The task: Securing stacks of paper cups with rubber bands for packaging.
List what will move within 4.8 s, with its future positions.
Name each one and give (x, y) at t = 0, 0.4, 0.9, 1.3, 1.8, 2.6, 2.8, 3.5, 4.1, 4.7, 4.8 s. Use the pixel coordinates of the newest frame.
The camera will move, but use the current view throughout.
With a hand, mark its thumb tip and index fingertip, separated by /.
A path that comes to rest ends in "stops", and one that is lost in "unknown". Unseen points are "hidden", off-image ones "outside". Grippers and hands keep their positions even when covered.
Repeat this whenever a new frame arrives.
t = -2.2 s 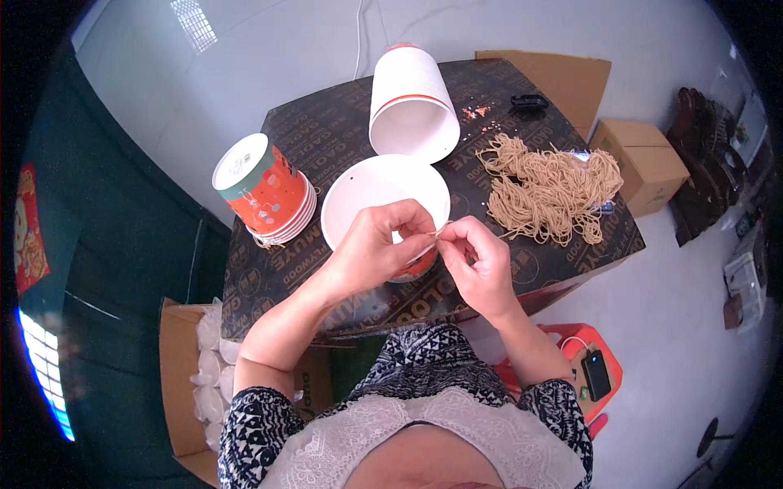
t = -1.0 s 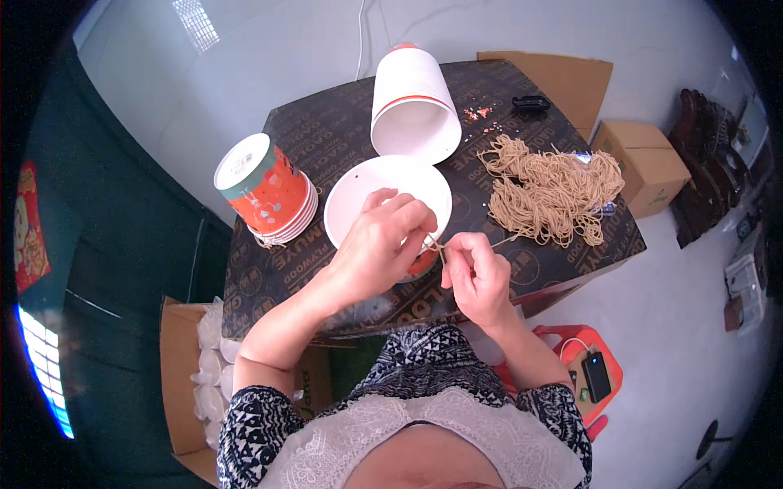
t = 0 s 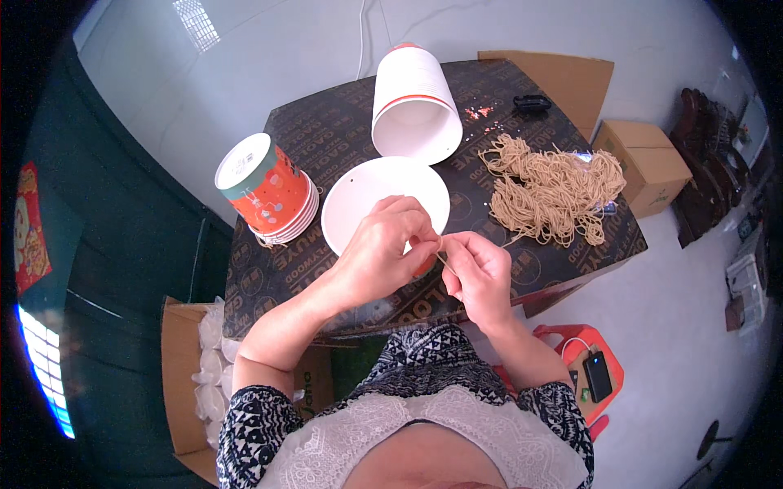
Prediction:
single strand of tan twine: (444, 254) (454, 257) (462, 252) (473, 244) (447, 267) (459, 237) (452, 229) (445, 227) (442, 221) (444, 215) (442, 214)
left hand: (428, 249)/(424, 244) (418, 246)/(416, 244) (371, 199)/(383, 200) (327, 198)/(341, 194) (417, 273)/(411, 259) (427, 308)/(425, 305) (424, 317)/(423, 313) (382, 294)/(383, 299) (373, 292)/(375, 297) (402, 256)/(413, 246) (406, 261)/(410, 255)
right hand: (447, 244)/(435, 248) (464, 266)/(464, 254) (481, 265)/(480, 261) (490, 273)/(485, 277) (467, 287)/(455, 290) (490, 264)/(494, 235) (435, 310)/(430, 291) (435, 284)/(441, 292) (426, 276)/(432, 282) (422, 270)/(432, 276) (422, 270)/(430, 273)

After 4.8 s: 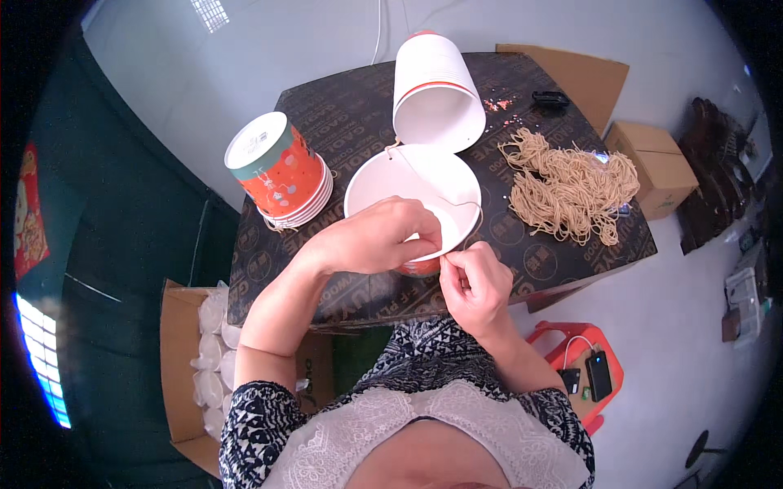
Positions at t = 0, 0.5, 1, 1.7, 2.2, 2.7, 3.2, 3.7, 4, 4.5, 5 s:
orange paper bucket with white interior: (412, 205) (404, 204) (400, 199) (413, 195) (414, 195) (412, 196) (414, 194) stops
left hand: (429, 251)/(432, 245) (435, 238)/(428, 246) (454, 225)/(455, 224) (454, 217)/(453, 215) (457, 216)/(450, 212) (456, 227)/(451, 219) (450, 218)/(441, 214) stops
right hand: (443, 261)/(453, 265) (449, 249)/(453, 245) (489, 216)/(483, 203) (470, 220)/(473, 207) (472, 220)/(475, 215) (471, 209)/(468, 205) (466, 216)/(463, 209) (470, 216)/(471, 208) (470, 209)/(471, 204) (458, 212)/(456, 212) (460, 210)/(457, 208)

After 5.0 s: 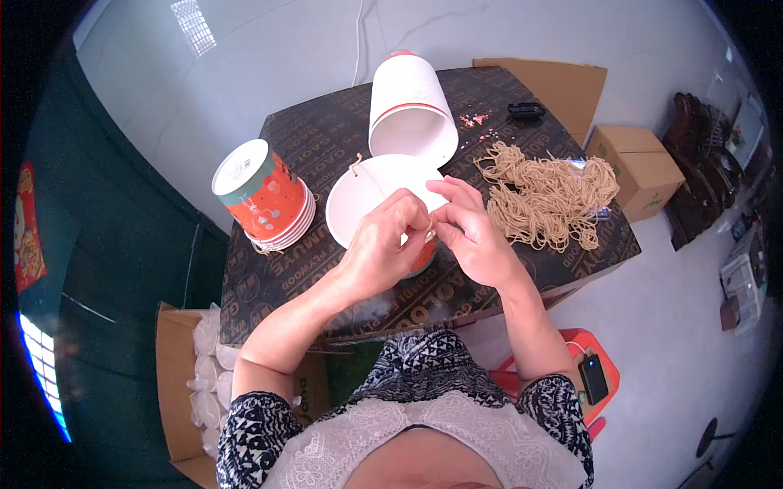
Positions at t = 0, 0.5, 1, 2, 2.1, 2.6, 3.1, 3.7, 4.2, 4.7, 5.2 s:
single strand of tan twine: (431, 222) (428, 220) (427, 222) (427, 227) (424, 228) (421, 225) (421, 224) (416, 206) stops
left hand: (421, 233)/(415, 230) (424, 232)/(412, 227) (421, 229)/(409, 227) (413, 215)/(407, 216) (415, 218)/(409, 217) (409, 225)/(405, 225) (409, 223)/(406, 223) (407, 255)/(406, 249) (414, 253)/(409, 251) (414, 242)/(411, 240) (411, 257)/(418, 243)
right hand: (433, 227)/(430, 225) (434, 226)/(431, 225) (431, 222)/(429, 221) (441, 230)/(445, 228) (437, 234)/(440, 230) (436, 231)/(437, 231) (429, 238)/(432, 235) (433, 235)/(438, 230) (430, 242)/(433, 237) (431, 248)/(433, 243) (429, 246)/(431, 244)

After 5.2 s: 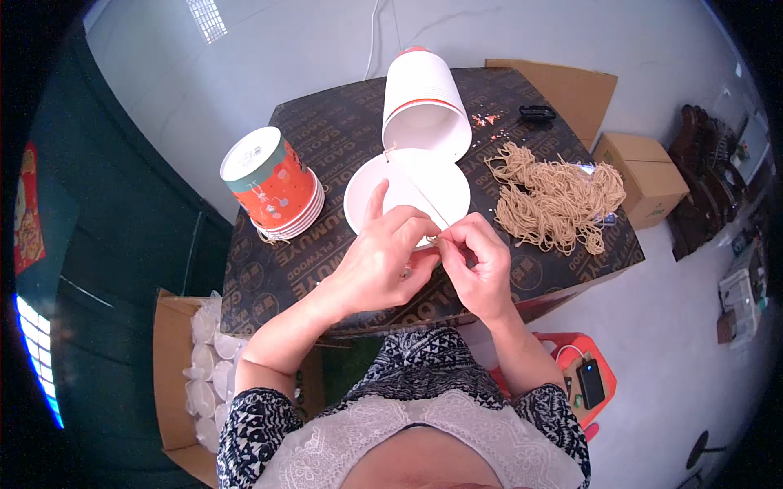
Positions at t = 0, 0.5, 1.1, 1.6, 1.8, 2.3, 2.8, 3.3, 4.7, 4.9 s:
orange paper bucket with white interior: (407, 204) (407, 205) (404, 207) (399, 192) (371, 198) (147, 198) (223, 144) (262, 172) stops
single strand of tan twine: (428, 200) (432, 203) (457, 208) (439, 187) (419, 183) hidden hidden hidden hidden hidden
orange paper bucket with white interior: (427, 130) (427, 130) (427, 130) (427, 130) (427, 130) (427, 130) (427, 130) (427, 130) (424, 148) (417, 156)
left hand: (423, 252)/(431, 239) (419, 245)/(425, 241) (409, 264)/(402, 267) (377, 250)/(318, 213) (361, 262)/(313, 228) (186, 231)/(106, 220) (237, 186)/(195, 126) (290, 219)/(273, 168) (382, 153)/(378, 156) (371, 157)/(367, 153)
right hand: (441, 242)/(443, 240) (443, 241)/(447, 238) (469, 221)/(470, 216) (434, 250)/(437, 242) (404, 265)/(405, 259) (428, 229)/(419, 213) (427, 200)/(423, 197) (428, 211)/(423, 207) (458, 153)/(463, 158) (447, 176)/(468, 192)

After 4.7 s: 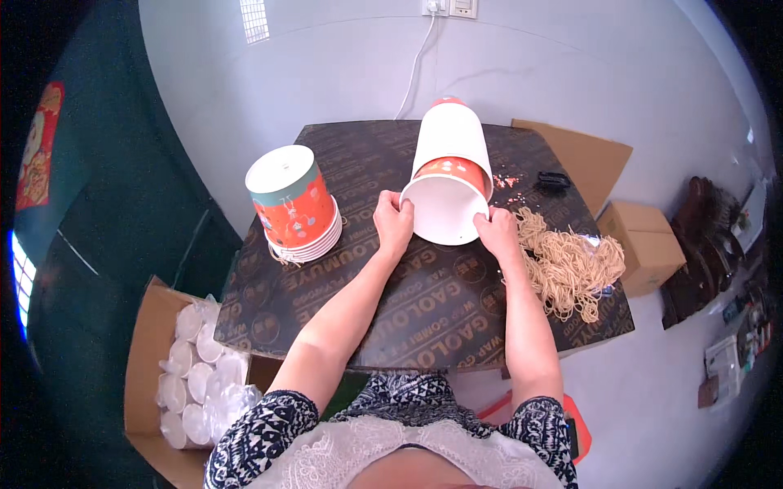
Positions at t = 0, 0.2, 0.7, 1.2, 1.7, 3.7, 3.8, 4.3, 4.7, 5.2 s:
orange paper bucket with white interior: (445, 203) (439, 211) (416, 241) (404, 262) (417, 261) stops
left hand: (405, 200)/(400, 202) (395, 202)/(392, 198) (359, 222)/(367, 220) (346, 229)/(352, 249) (392, 342)/(400, 343) (534, 296)/(540, 289) (523, 302)/(525, 295) (525, 279)/(531, 269) (533, 293)/(539, 279) (533, 292)/(535, 277)
right hand: (477, 213)/(480, 218) (464, 234)/(480, 252) (491, 249)/(494, 257) (553, 273)/(553, 273) (589, 281)/(591, 279) (578, 258)/(579, 258) (592, 247)/(590, 250) (546, 298)/(547, 293) (592, 280)/(595, 267) (622, 219)/(621, 218)

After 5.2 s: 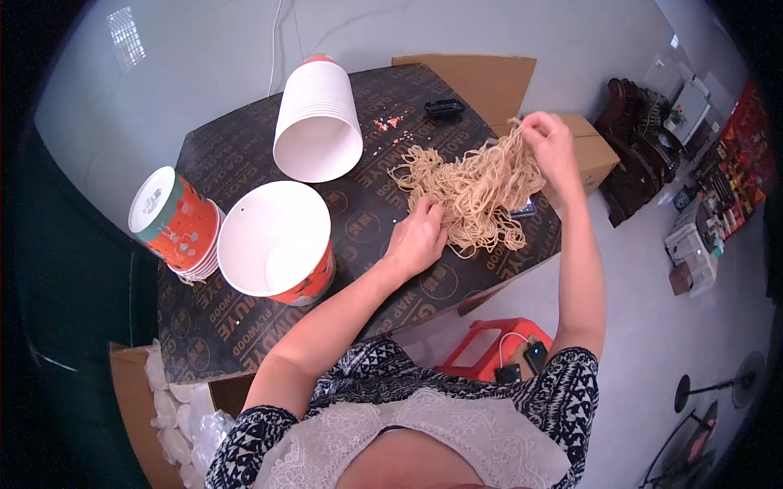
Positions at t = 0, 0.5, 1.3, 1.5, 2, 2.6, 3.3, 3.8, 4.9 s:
tangled pile of tan twine: (477, 191) (493, 180) (499, 190) (497, 204) (497, 201) (492, 198) (479, 201) (482, 203) (471, 203)
small bunch of tan twine strands: (514, 145) (530, 105) (526, 92) (501, 128) (500, 120) (470, 75) (468, 159) (458, 175) (289, 22)
left hand: (443, 230)/(441, 214) (442, 225)/(429, 193) (439, 200)/(428, 179) (476, 167)/(463, 142) (496, 120)/(503, 128) outside/(449, 3) (448, 117)/(433, 100) (465, 148)/(463, 159) unknown
right hand: (526, 128)/(525, 128) (554, 68)/(550, 70) (541, 44)/(539, 41) (520, 96)/(520, 91) (471, 178)/(491, 155) (480, 186)/(494, 164) (494, 165)/(493, 162) (480, 178)/(485, 172) (479, 202)/(487, 175)

